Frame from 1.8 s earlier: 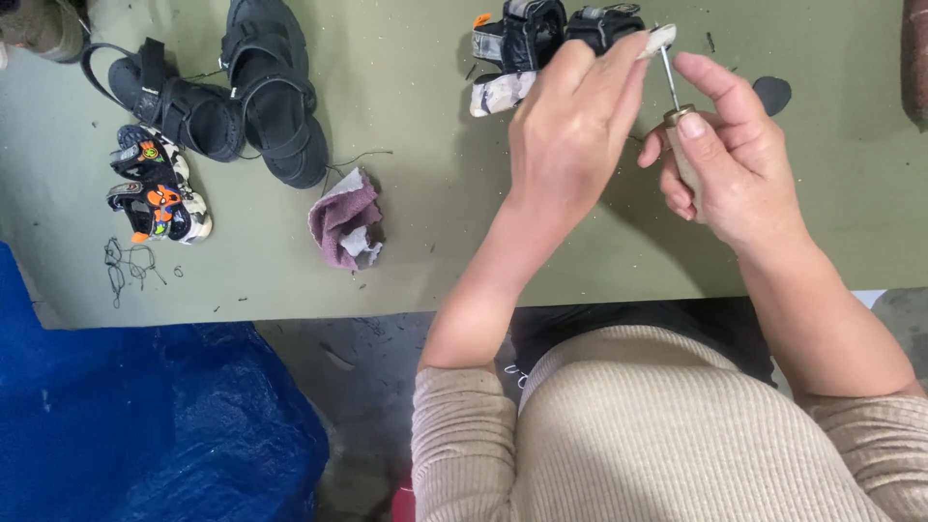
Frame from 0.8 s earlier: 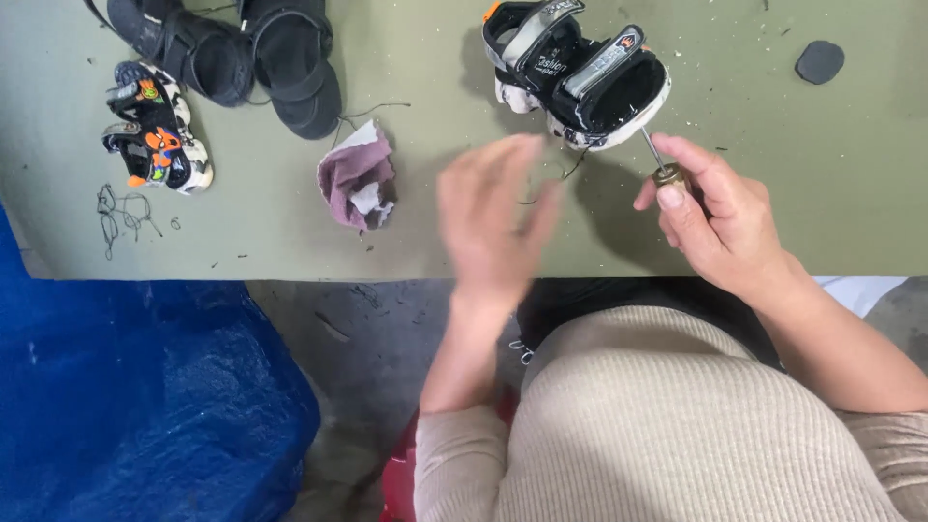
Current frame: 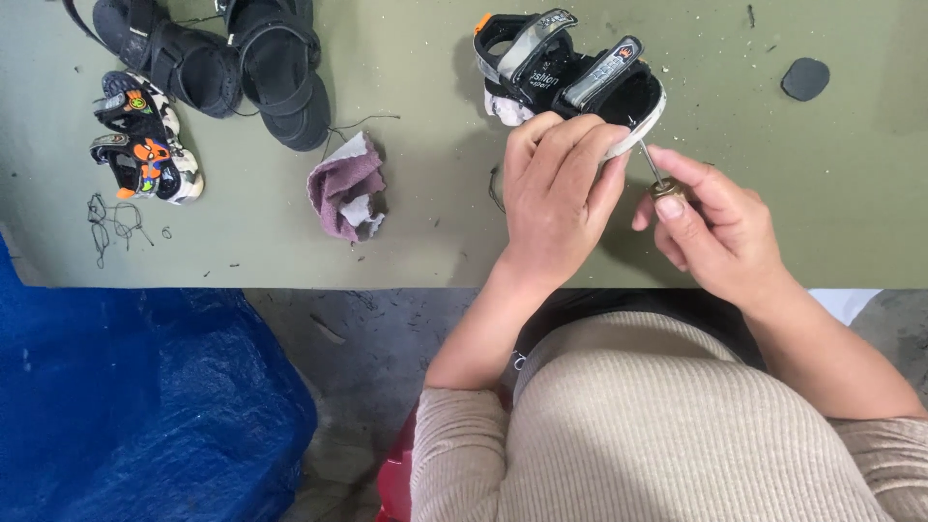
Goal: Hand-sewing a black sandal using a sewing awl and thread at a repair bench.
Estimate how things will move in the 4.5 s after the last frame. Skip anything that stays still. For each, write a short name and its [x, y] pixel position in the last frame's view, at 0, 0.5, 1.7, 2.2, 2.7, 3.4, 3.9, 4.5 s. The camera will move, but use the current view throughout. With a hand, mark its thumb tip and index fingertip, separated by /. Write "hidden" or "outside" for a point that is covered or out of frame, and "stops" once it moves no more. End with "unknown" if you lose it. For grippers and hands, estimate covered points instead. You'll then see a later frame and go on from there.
black child's sandal with white patterned sole: [571, 80] [567, 80] [543, 96] [543, 106] [538, 109] [539, 116] stops
sewing awl with wooden handle: [664, 188] [652, 185] [633, 183] [617, 191] [608, 197] [613, 202] [611, 202] [606, 203]
black sewing thread: [493, 186] [493, 186] [493, 186] [493, 186] [493, 186] hidden hidden [554, 179]
left hand: [619, 140]/[620, 132] [609, 141]/[616, 135] [587, 150]/[588, 139] [574, 159]/[561, 153] [569, 166]/[558, 163] [559, 187]/[559, 176] [541, 190]/[549, 186] [518, 212]/[516, 227]
right hand: [668, 206]/[656, 153] [654, 196]/[650, 152] [636, 194]/[624, 144] [611, 208]/[601, 163] [603, 211]/[610, 150] [603, 213]/[622, 150] [604, 214]/[621, 153] [597, 216]/[614, 156]

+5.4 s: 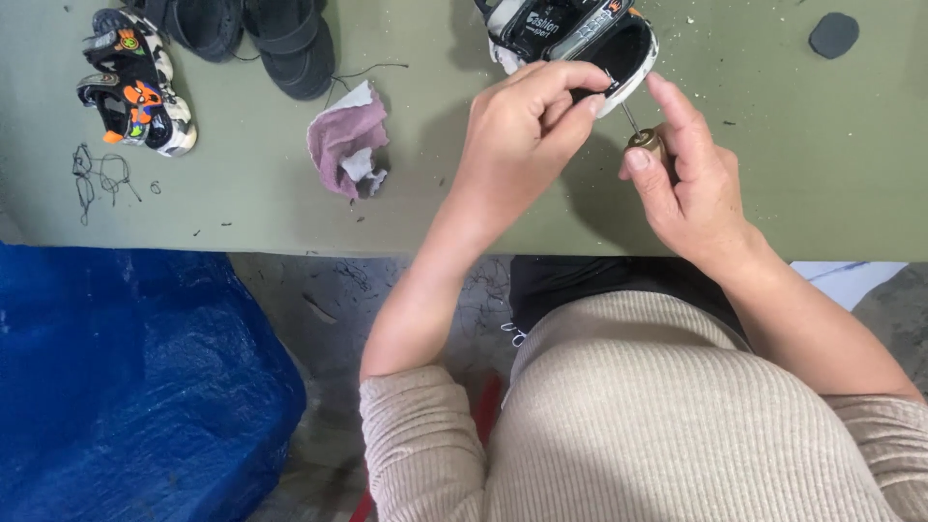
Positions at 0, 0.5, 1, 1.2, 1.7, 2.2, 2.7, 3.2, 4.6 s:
black child's sandal with white patterned sole: [574, 35] [579, 30] [589, 37] [583, 43] [587, 7] outside outside outside outside
sewing awl with wooden handle: [644, 141] [651, 135] [654, 133] [647, 137] [669, 123] [691, 113] [690, 89] [658, 57] [654, 54]
black sewing thread: [603, 90] [564, 140] [545, 123] [536, 118] hidden hidden hidden hidden hidden
left hand: [592, 102]/[600, 94] [593, 82]/[595, 100] [565, 52]/[576, 61] [581, 15]/[578, 29] [606, 57]/[601, 77] [647, 62]/[651, 43] [653, 24]/outside outside outside
right hand: [634, 152]/[654, 81] [643, 145]/[662, 79] [648, 143]/[649, 101] [645, 146]/[641, 109] [665, 137]/[662, 96] [694, 117]/[671, 84] [697, 82]/[700, 3] [675, 28]/outside [676, 31]/outside

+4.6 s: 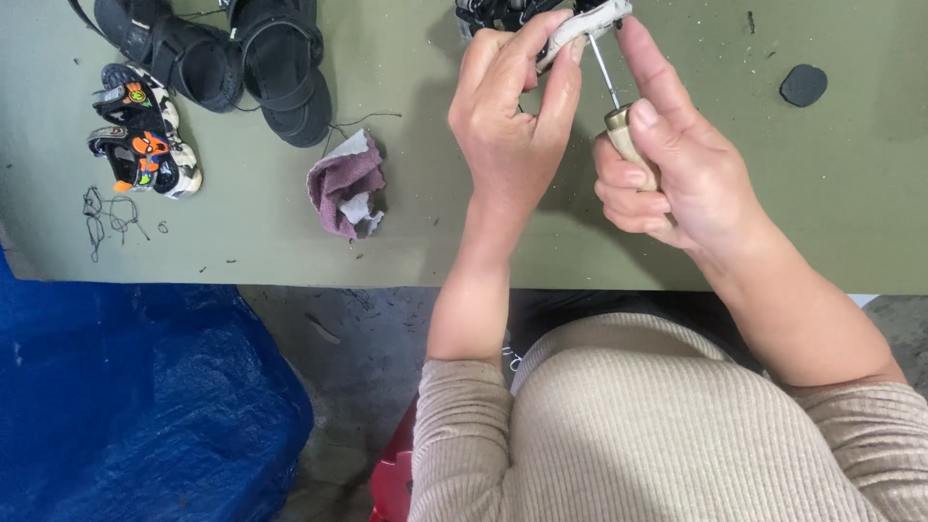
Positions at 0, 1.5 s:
right hand: [637, 109]/[632, 24] [612, 147]/[606, 81]

